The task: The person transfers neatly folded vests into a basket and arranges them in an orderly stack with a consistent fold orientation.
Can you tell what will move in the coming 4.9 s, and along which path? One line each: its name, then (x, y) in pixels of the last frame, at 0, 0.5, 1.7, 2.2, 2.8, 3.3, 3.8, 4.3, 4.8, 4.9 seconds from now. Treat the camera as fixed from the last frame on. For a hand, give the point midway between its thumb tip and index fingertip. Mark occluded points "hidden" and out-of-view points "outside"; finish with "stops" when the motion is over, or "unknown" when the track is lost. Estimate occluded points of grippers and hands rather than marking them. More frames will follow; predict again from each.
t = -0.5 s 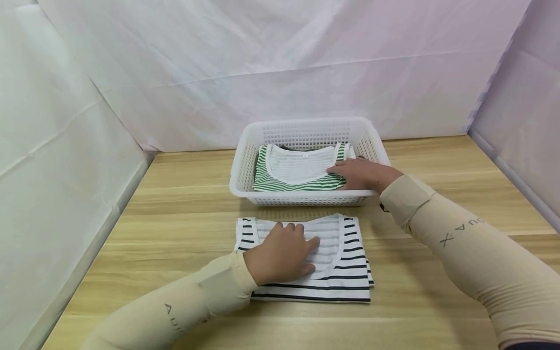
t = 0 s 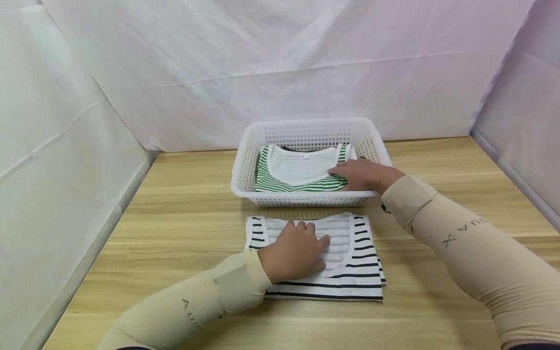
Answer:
left hand: (323, 255) (328, 250) (274, 225) (270, 224) (264, 231) (264, 235) (270, 236) (271, 243) (266, 251) (266, 251)
right hand: (333, 182) (334, 181) (356, 230) (357, 224) (359, 228) (359, 230) (356, 240) (354, 238) (360, 256) (364, 258)

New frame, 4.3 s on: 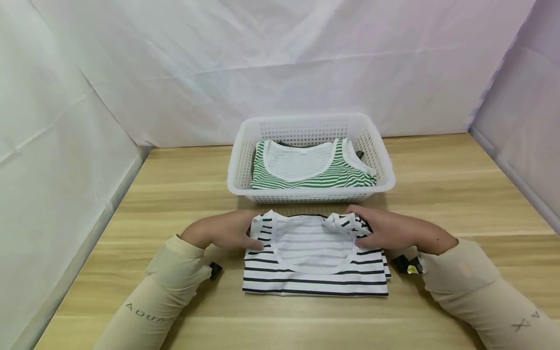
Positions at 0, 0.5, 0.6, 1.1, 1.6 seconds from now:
white vest with black stripes: (315, 255) (315, 259) (315, 261) (315, 253) (317, 237)
left hand: (268, 241) (263, 249) (262, 249) (264, 249) (259, 231)
right hand: (351, 235) (357, 253) (361, 256) (352, 241) (362, 214)

